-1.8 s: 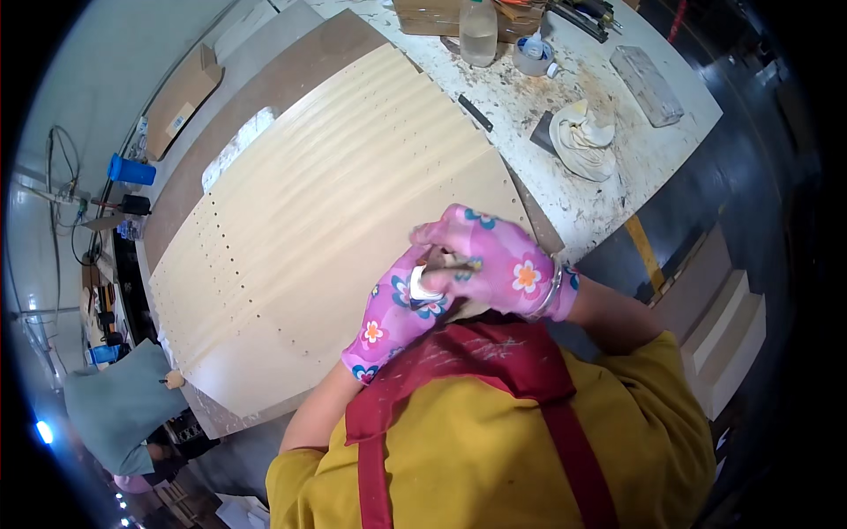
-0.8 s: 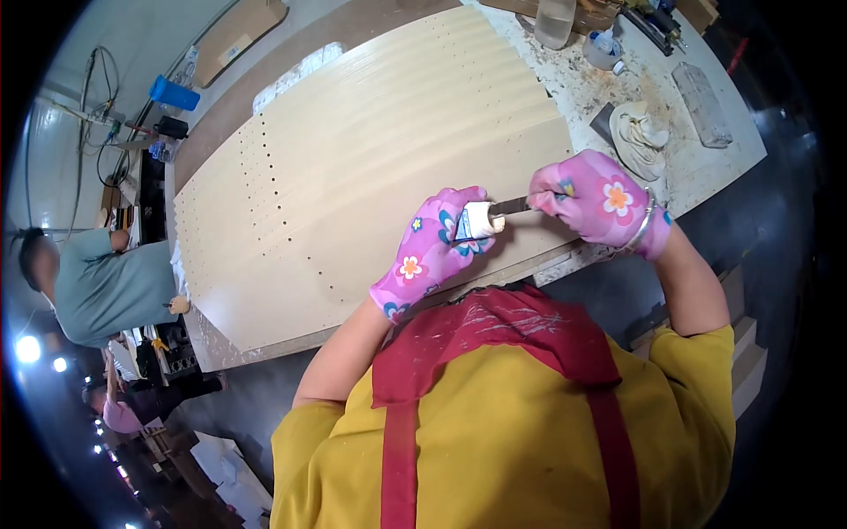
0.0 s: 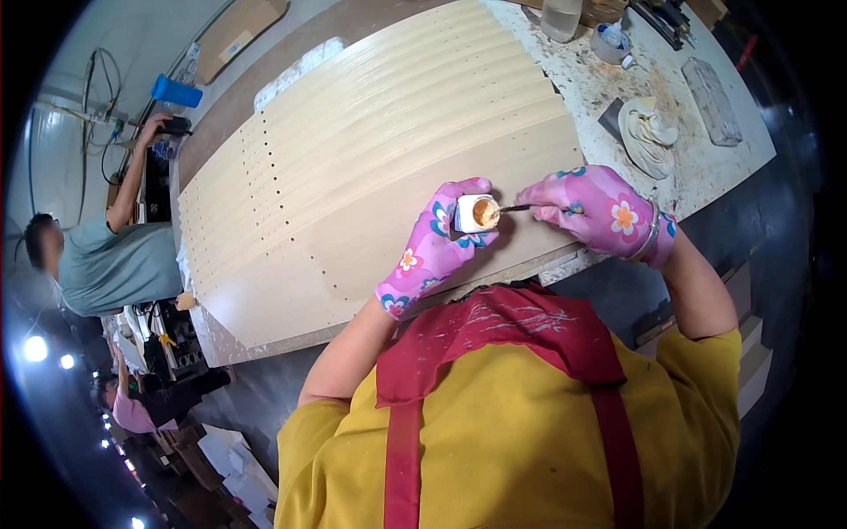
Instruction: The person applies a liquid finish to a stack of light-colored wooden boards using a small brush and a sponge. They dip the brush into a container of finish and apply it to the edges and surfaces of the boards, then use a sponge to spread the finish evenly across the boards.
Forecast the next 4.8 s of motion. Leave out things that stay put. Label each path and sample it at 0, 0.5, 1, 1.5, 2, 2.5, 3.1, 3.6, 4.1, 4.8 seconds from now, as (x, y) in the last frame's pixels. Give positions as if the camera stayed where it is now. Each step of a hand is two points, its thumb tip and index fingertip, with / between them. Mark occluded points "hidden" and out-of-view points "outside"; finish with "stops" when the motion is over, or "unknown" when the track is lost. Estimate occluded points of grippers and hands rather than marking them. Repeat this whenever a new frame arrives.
narrow dark metal scraper: (517, 208) (513, 208) (506, 208) (498, 208) (507, 200) (515, 193) (511, 203) (508, 211) (518, 207) (538, 201)
left hand: (495, 235)/(486, 188) (500, 232)/(488, 184) (498, 231)/(480, 180) (501, 236)/(489, 185) (510, 235)/(498, 187) (506, 232)/(494, 183) (502, 222)/(487, 176) (503, 241)/(502, 194) (497, 232)/(497, 183) (495, 225)/(487, 176)
right hand: (539, 214)/(528, 203) (547, 218)/(528, 200) (515, 220)/(506, 204) (527, 213)/(518, 202) (529, 216)/(520, 204) (534, 190)/(533, 187) (527, 206)/(521, 197) (539, 200)/(530, 193) (545, 211)/(531, 206) (554, 204)/(538, 213)

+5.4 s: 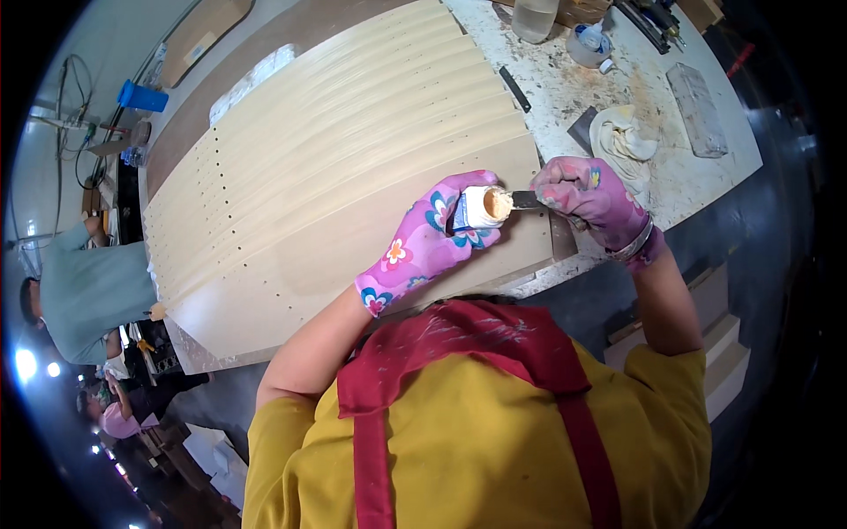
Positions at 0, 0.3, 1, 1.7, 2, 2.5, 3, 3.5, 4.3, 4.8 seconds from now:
small white jar of filler: (484, 206) (476, 204) (445, 207) (379, 152) (372, 150) (374, 152) (375, 152) (377, 154) (377, 154) (366, 150)
narrow dark metal scraper: (528, 200) (516, 192) (539, 169) (580, 141) (555, 142) (558, 119) (549, 129) (556, 125) (535, 115) (544, 99)
left hand: (498, 235)/(491, 179) (491, 240)/(489, 179) (462, 240)/(455, 177) (402, 170)/(370, 118) (400, 170)/(367, 119) (401, 171)/(369, 120) (403, 171)/(371, 121) (403, 173)/(372, 121) (405, 174)/(372, 122) (393, 168)/(360, 121)
right hand: (540, 188)/(536, 195) (524, 180)/(521, 190) (548, 165)/(543, 179) (585, 147)/(574, 148) (568, 137)/(561, 138) (572, 121)/(565, 121) (568, 124)/(561, 124) (571, 121)/(569, 122) (548, 112)/(545, 111) (558, 97)/(552, 100)

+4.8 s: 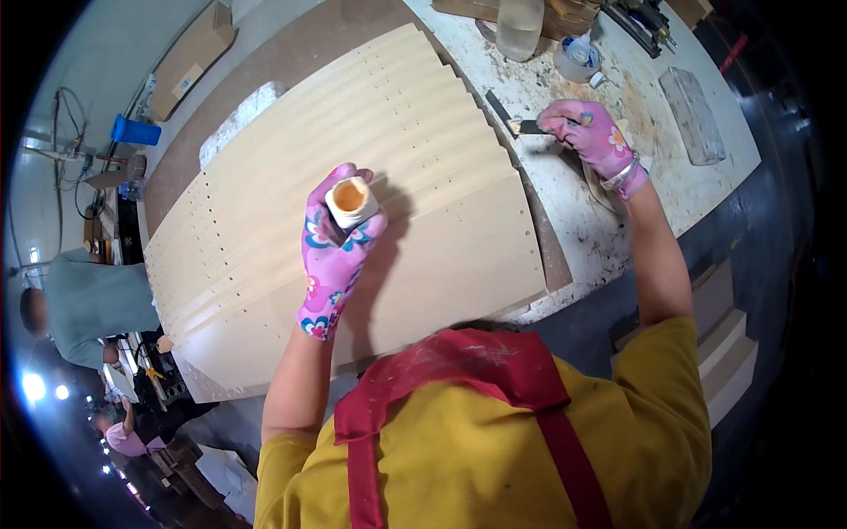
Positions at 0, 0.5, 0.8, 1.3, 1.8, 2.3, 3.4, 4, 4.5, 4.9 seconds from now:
small white jar of filler: (351, 201) (267, 94) (284, 99) (284, 102) (286, 100) (289, 100) stops
narrow dark metal scraper: (532, 127) (509, 96) (498, 86) (487, 81) (478, 68) (470, 73) (459, 60) (450, 36) stops
left hand: (378, 218)/(343, 169) (296, 101)/(270, 82) (306, 106)/(285, 87) (309, 111)/(285, 89) (310, 108)/(287, 85) (312, 109)/(287, 86) (313, 111)/(289, 86) (310, 108)/(288, 85) (315, 111)/(292, 88) (318, 112)/(293, 88)
right hand: (546, 124)/(540, 127) (521, 90)/(520, 92) (508, 81)/(506, 83) (501, 77)/(497, 79) (493, 60)/(488, 64) (487, 61)/(482, 65) (478, 48)/(469, 51) (465, 30)/(461, 34) (461, 28)/(460, 31) (467, 22)/(464, 27)

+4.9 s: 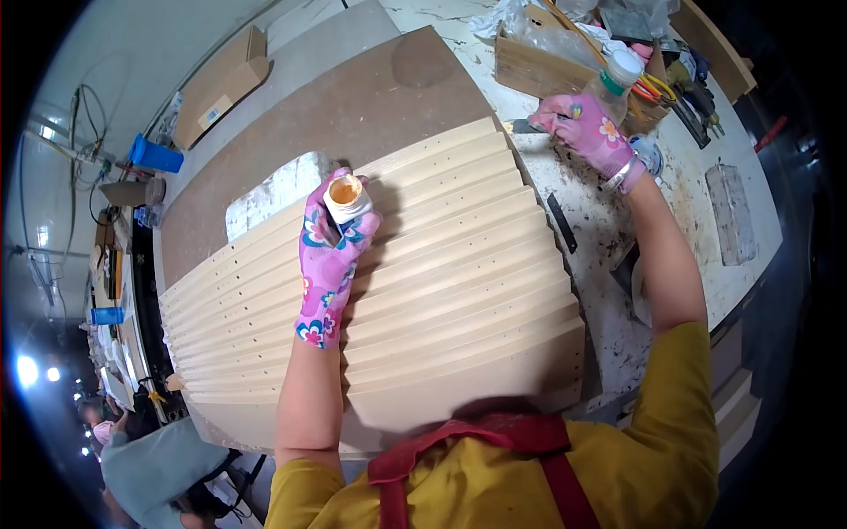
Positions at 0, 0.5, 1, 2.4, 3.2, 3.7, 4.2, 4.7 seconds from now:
narrow dark metal scraper: (525, 126) (520, 118) (523, 113) (523, 115) (519, 122) (521, 120) (511, 121) (519, 109)
right hand: (546, 121)/(538, 122) (534, 124)/(529, 115) (530, 110)/(517, 116) (523, 124)/(514, 112) (518, 131)/(512, 111) (522, 130)/(516, 109) (516, 130)/(506, 110) (520, 122)/(516, 101)

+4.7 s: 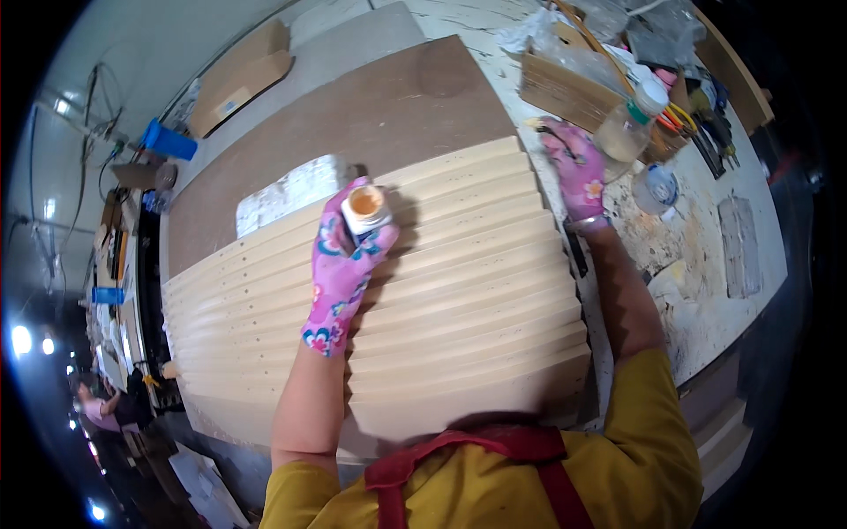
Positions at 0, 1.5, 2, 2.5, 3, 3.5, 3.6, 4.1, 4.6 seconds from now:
small white jar of filler: (365, 209) (238, 411) (231, 406) (219, 414) stops
narrow dark metal scraper: (547, 130) (187, 343) (184, 336) (188, 337) (189, 334) (186, 326) (186, 322) (188, 322) (187, 315)
left hand: (393, 229)/(362, 184) (248, 420)/(225, 396) (241, 417)/(219, 391) (229, 422)/(207, 397) stops
right hand: (546, 143)/(544, 122) (188, 353)/(192, 338) (184, 341)/(186, 332) (186, 340)/(192, 335) (187, 337)/(192, 332) (184, 330)/(190, 325) (185, 326)/(190, 321) (186, 325)/(193, 321) (185, 318)/(191, 315)

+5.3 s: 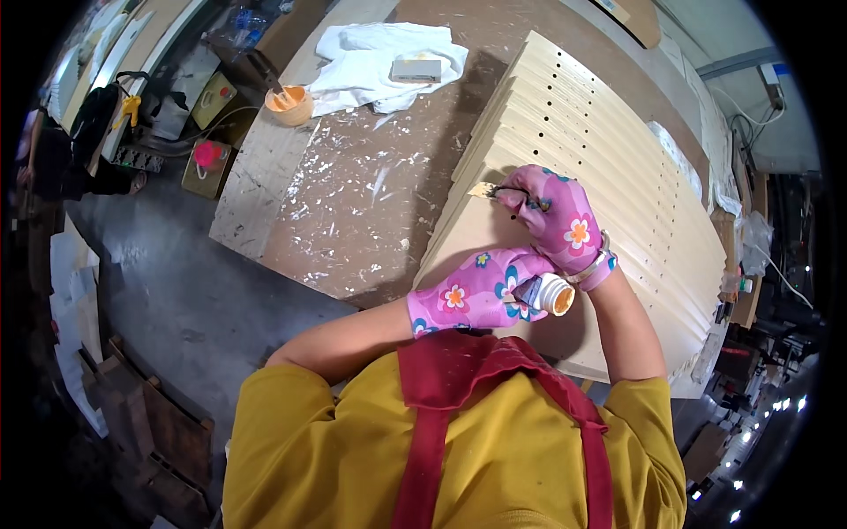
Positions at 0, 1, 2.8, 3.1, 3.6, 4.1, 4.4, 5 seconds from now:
small white jar of filler: (551, 294) (541, 291) (542, 285) (536, 266) (606, 327) (667, 386) (668, 384) (696, 388)
narrow dark metal scraper: (496, 190) (562, 178) (621, 93) (652, 219) (636, 308) (686, 377) (682, 372) (706, 385)
left hand: (540, 314)/(554, 272) (532, 311)/(557, 264) (529, 309)/(562, 253) (524, 292)/(551, 237) (599, 349)/(601, 284) (645, 398)/(673, 364) (647, 393)/(676, 365) (679, 384)/(677, 381)
right hand: (508, 198)/(509, 188) (573, 186)/(562, 180) (627, 103)/(616, 96) (651, 239)/(643, 222) (598, 357)/(624, 311) (659, 395)/(676, 376) (661, 388)/(676, 372) (689, 387)/(702, 382)

